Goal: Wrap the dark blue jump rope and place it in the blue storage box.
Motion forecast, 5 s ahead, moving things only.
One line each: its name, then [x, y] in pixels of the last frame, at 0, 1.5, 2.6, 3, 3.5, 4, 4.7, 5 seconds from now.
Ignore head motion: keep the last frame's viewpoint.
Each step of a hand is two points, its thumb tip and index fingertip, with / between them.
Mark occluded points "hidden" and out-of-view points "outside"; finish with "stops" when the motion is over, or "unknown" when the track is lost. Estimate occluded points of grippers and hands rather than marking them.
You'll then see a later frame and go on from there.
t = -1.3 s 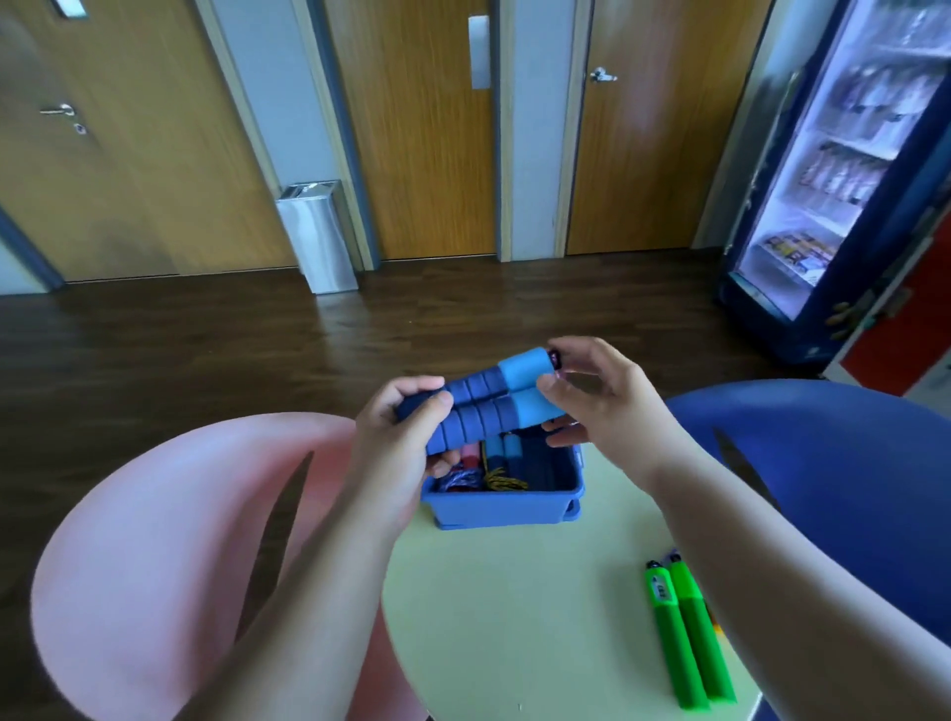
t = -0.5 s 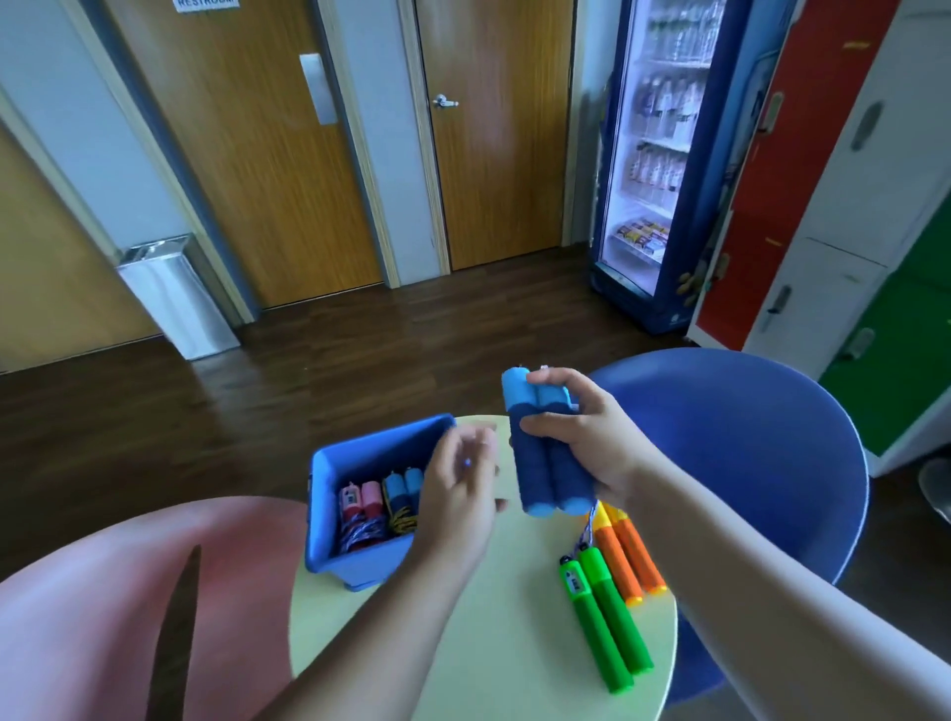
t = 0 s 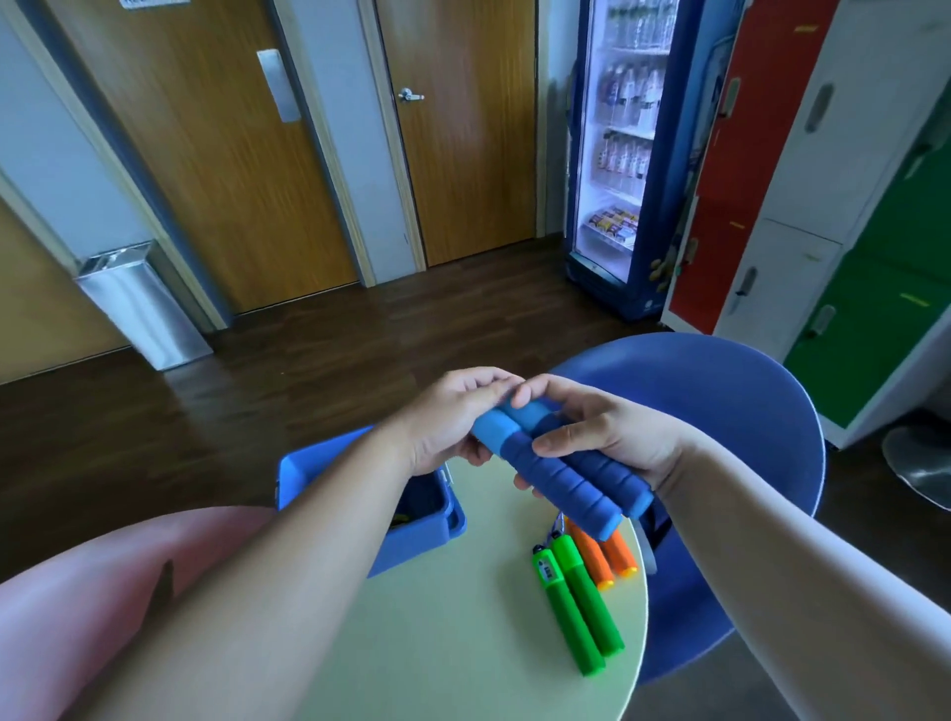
dark blue jump rope with pink cord: [562, 467] [493, 318] [476, 280] [472, 266] [444, 218] [407, 341] [381, 271] [393, 282]
left hand: [514, 381]/[531, 398] [478, 351]/[491, 348] [497, 381]/[498, 383] [444, 282]/[446, 275] [454, 181]/[426, 165] [445, 259]/[428, 247] [390, 333]/[393, 352] [480, 389]/[475, 425]
right hand: [536, 449]/[513, 402] [525, 304]/[524, 301] [502, 277]/[503, 269] [495, 262]/[496, 255] [459, 223]/[481, 199] [436, 319]/[418, 296] [424, 251]/[419, 245] [419, 284]/[417, 267]

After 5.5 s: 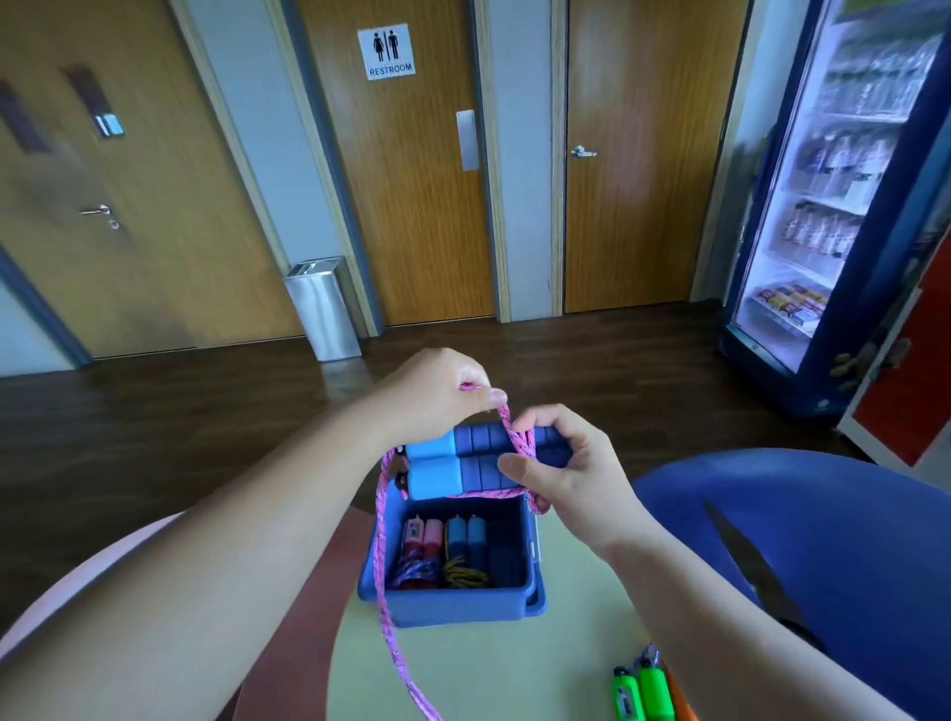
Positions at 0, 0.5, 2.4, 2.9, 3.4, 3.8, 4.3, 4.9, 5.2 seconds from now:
dark blue jump rope with pink cord: [483, 459] [483, 460] [480, 470] [459, 497] [474, 479] [497, 359] [477, 458] [481, 477] [525, 382]
left hand: [505, 391]/[486, 408] [511, 393]/[478, 420] [491, 417]/[471, 438] [501, 430]/[493, 426] [468, 415]/[478, 412] [504, 478]/[512, 476] [488, 388]/[489, 376] [510, 404]/[510, 403] [482, 469]/[495, 476]
right hand: [503, 462]/[518, 439] [511, 452]/[519, 416] [509, 452]/[511, 444] [492, 483]/[484, 450] [516, 458]/[505, 441] [538, 352]/[531, 338] [495, 446]/[508, 427] [514, 454]/[506, 430] [563, 378]/[559, 360]

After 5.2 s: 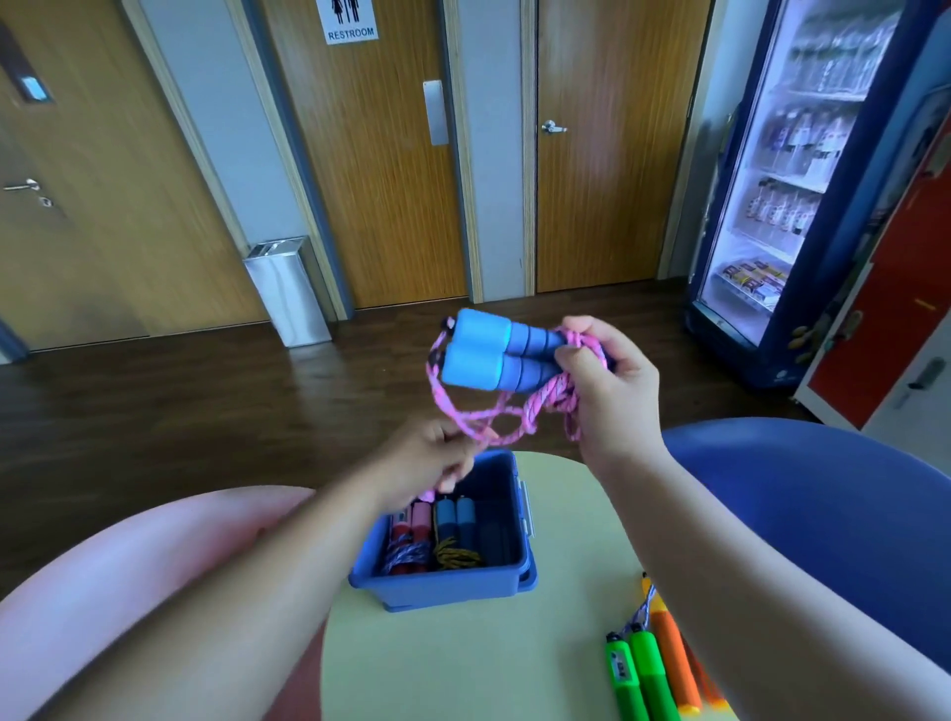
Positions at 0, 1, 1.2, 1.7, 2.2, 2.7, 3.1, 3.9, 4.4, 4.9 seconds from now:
dark blue jump rope with pink cord: [520, 358] [493, 456] [477, 461] [491, 443] [473, 446] [456, 436] [458, 431] [445, 457] [436, 478] [425, 501]
left hand: [476, 450]/[490, 456] [510, 410]/[492, 431] [491, 412]/[483, 424] [398, 440]/[392, 438] [389, 428]/[393, 424] [412, 469]/[425, 474] [471, 480]/[489, 486] [424, 462]/[389, 439] [361, 461]/[377, 463] [386, 469]/[396, 473]
right hand: [562, 353]/[557, 334] [473, 459]/[499, 417] [471, 444]/[501, 419] [514, 432]/[528, 416] [498, 433]/[513, 419] [481, 423]/[496, 416] [488, 410]/[499, 405] [519, 395]/[488, 411] [496, 450]/[480, 444] [400, 481]/[394, 452]

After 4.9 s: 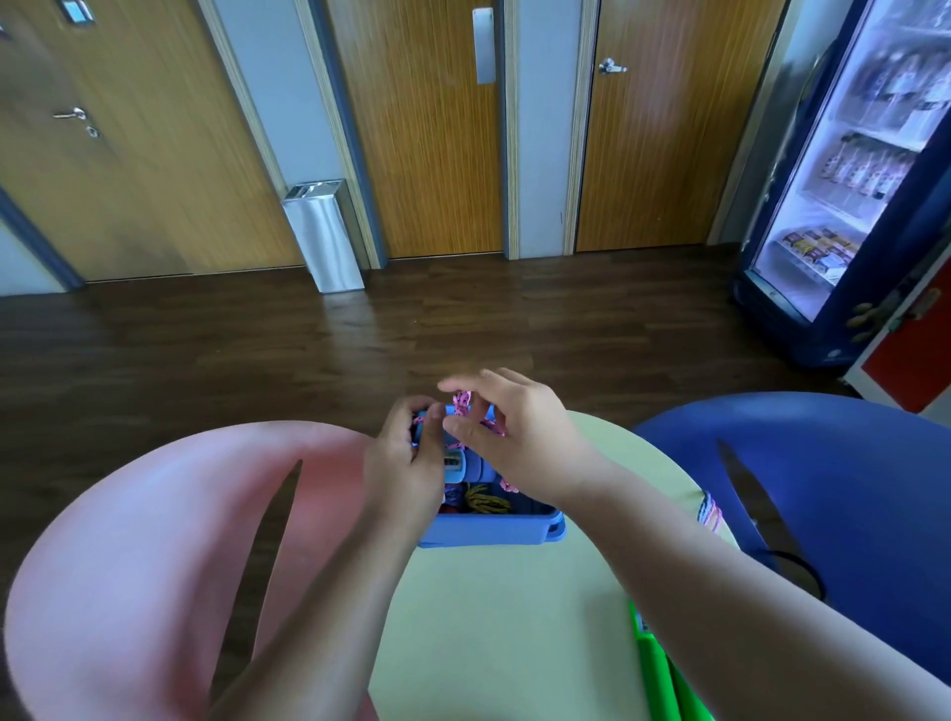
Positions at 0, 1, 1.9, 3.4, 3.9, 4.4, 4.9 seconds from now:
dark blue jump rope with pink cord: [471, 443] [502, 439] [513, 452] [465, 469] [466, 448] [509, 464] [515, 460]
left hand: [432, 409]/[442, 414] [443, 399]/[450, 425] [480, 424]/[489, 422] [439, 416]/[433, 430] [440, 380]/[440, 387] [434, 475]/[421, 436] [436, 485]/[417, 430]
right hand: [449, 421]/[444, 392] [557, 428]/[566, 418] [570, 414]/[542, 436] [475, 452]/[489, 427] [445, 451]/[480, 415] [504, 466]/[530, 435] [503, 480]/[498, 457]

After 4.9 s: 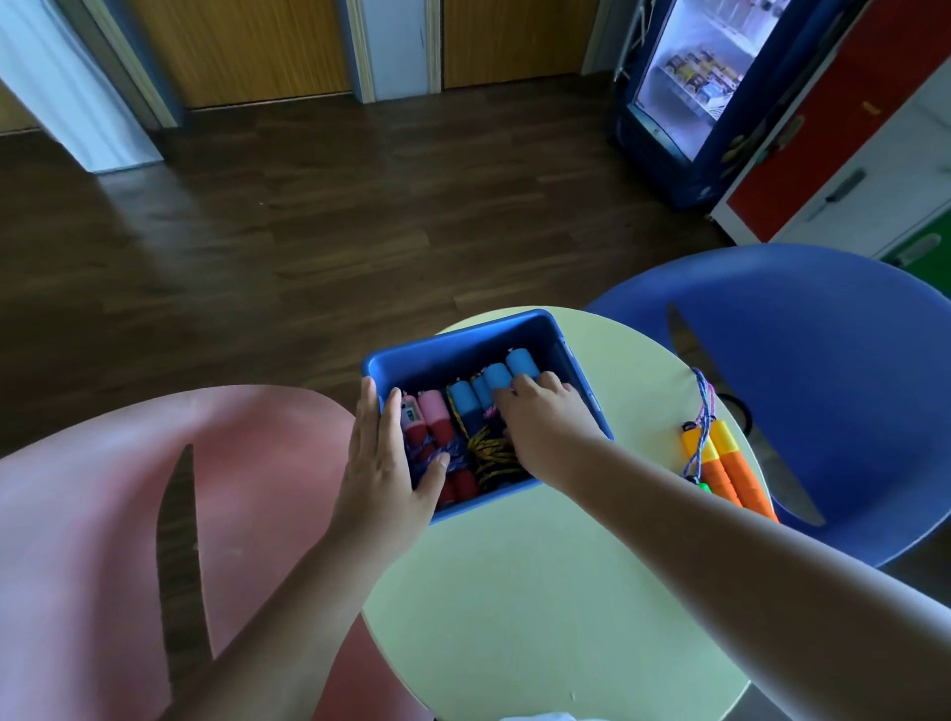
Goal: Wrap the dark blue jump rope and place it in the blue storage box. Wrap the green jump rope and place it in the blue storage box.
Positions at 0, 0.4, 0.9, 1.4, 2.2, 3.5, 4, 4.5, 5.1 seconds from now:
dark blue jump rope with pink cord: [514, 389] [516, 413] [527, 434] [549, 471] stops
blue storage box: [483, 413] [483, 413] [483, 413] [487, 429] [506, 479] [520, 492] stops
green jump rope with blue cord: [729, 591] [729, 591] [729, 591] [729, 591] [729, 591] [747, 555] [794, 447] [801, 262] [578, 246]
left hand: [440, 458]/[390, 391] [438, 458]/[394, 393] [399, 469]/[397, 392] [401, 478]/[382, 413] [425, 546]/[398, 481] [748, 590]/[738, 570] [812, 477]/[794, 444] [760, 279]/[764, 233] [595, 272]/[605, 210]
right hand: [518, 424]/[500, 394] [527, 418]/[510, 403] [546, 426]/[512, 400] [566, 424]/[564, 373] [613, 487]/[608, 427] [751, 583]/[742, 546] [787, 477]/[770, 447] [796, 310]/[797, 245] [652, 262]/[662, 279]

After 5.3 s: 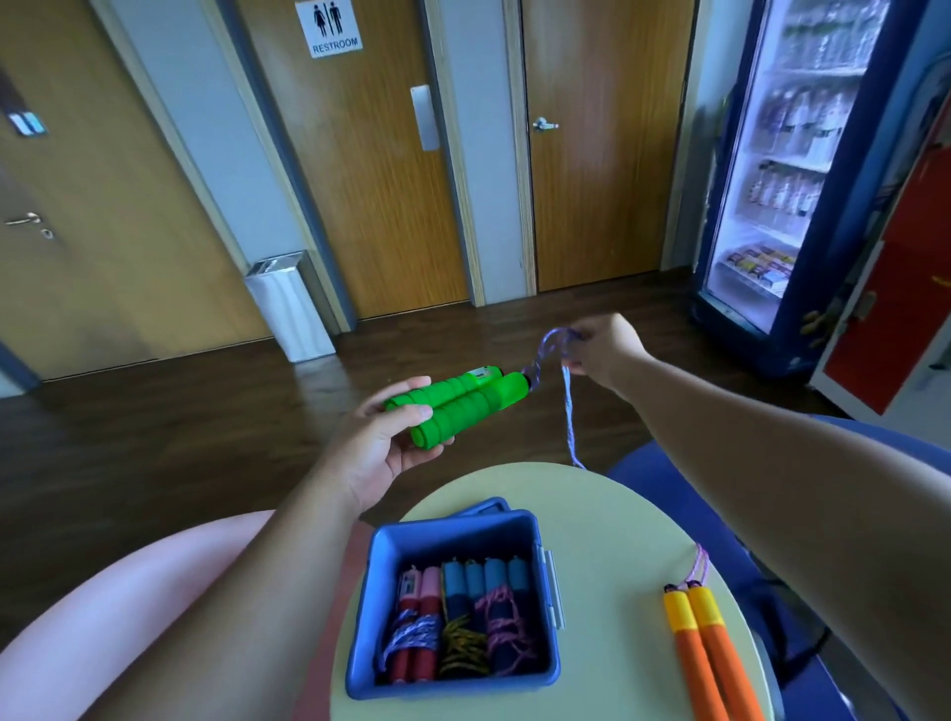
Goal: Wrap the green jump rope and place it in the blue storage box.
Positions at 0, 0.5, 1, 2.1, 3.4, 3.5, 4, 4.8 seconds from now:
green jump rope with blue cord: [459, 406] [442, 340] [429, 435] outside outside outside outside outside
left hand: [430, 416]/[432, 383] [397, 369]/[396, 317] [370, 482]/[374, 419] outside outside outside outside outside
right hand: [569, 359]/[561, 357] [573, 195]/[544, 196] [616, 380]/[593, 377] outside outside outside outside outside

